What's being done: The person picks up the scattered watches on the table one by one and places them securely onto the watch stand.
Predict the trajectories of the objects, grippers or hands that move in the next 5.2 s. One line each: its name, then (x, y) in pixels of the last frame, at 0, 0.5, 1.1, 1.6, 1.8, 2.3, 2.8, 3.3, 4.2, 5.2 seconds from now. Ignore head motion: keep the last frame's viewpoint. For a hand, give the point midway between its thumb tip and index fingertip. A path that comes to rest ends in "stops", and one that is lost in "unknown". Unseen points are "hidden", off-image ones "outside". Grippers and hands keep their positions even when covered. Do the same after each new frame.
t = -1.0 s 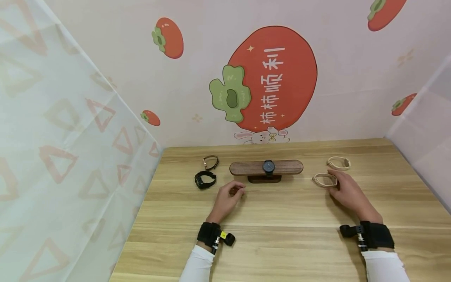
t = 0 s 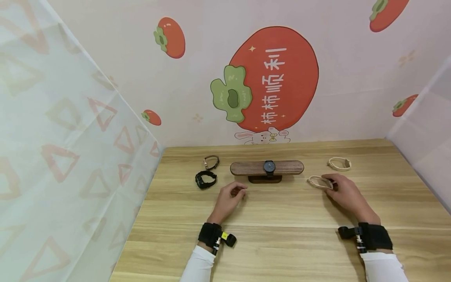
cream watch with round white face: (320, 183) (310, 184) (299, 186) (289, 185) (285, 185) (279, 189) (276, 189) (274, 189) (273, 189) (270, 188)
left hand: (244, 190) (244, 191) (248, 192) (260, 191) (264, 189) (270, 190) (273, 193) (269, 191) (265, 189) (269, 189)
right hand: (321, 184) (310, 186) (300, 191) (289, 191) (285, 190) (278, 193) (274, 193) stops

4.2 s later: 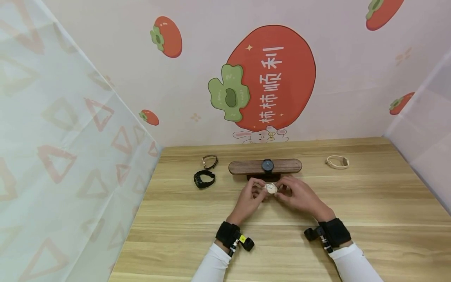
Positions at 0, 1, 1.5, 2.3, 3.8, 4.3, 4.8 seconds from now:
left hand: (263, 188) (267, 188) (266, 189) (266, 190) (267, 190) (266, 189) (252, 181)

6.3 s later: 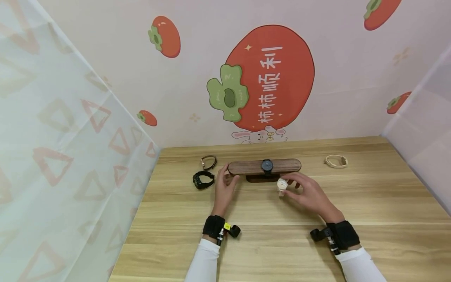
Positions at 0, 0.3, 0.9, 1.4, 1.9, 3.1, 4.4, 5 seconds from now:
cream watch with round white face: (282, 186) (287, 184) (298, 179) (303, 176) (303, 174) (302, 166) (296, 164) (295, 165)
right hand: (279, 186) (285, 185) (297, 179) (302, 177) (302, 175) (300, 167) (294, 165) (293, 165)

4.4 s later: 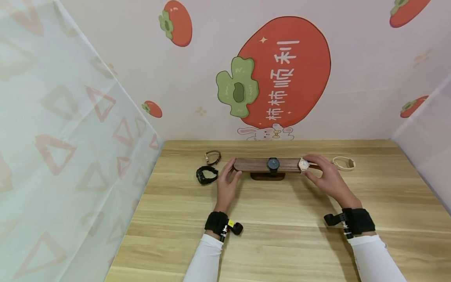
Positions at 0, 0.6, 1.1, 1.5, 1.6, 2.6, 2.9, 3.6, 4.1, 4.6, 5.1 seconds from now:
cream watch with round white face: (304, 164) (302, 165) (301, 165) (301, 165) (301, 165) (296, 164) (294, 164) (291, 164) (289, 165) (287, 164) (286, 164)
right hand: (302, 166) (300, 166) (299, 166) (298, 166) (298, 166) (294, 166) (292, 166) (289, 166) (287, 166) stops

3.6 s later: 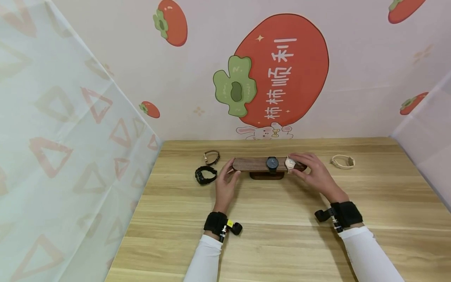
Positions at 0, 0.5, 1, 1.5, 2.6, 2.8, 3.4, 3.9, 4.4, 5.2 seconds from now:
right hand: (287, 165) (286, 165) (284, 165) (282, 164) (282, 164) (282, 164) (287, 164) (299, 164) (314, 167) (342, 165)

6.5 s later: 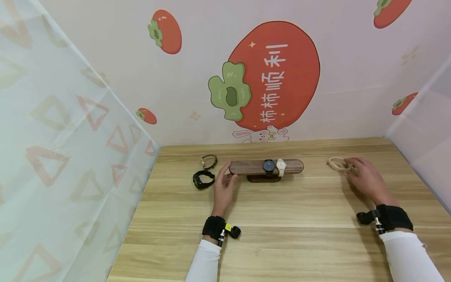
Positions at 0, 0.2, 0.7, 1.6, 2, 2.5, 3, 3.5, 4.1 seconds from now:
cream watch with round white face: (339, 164) (340, 165) (338, 165) (337, 166) (336, 167) (336, 168) (334, 169) stops
right hand: (345, 166) (346, 167) (342, 169) (337, 173) (337, 174) (337, 175) (334, 174) (330, 171) (330, 172)

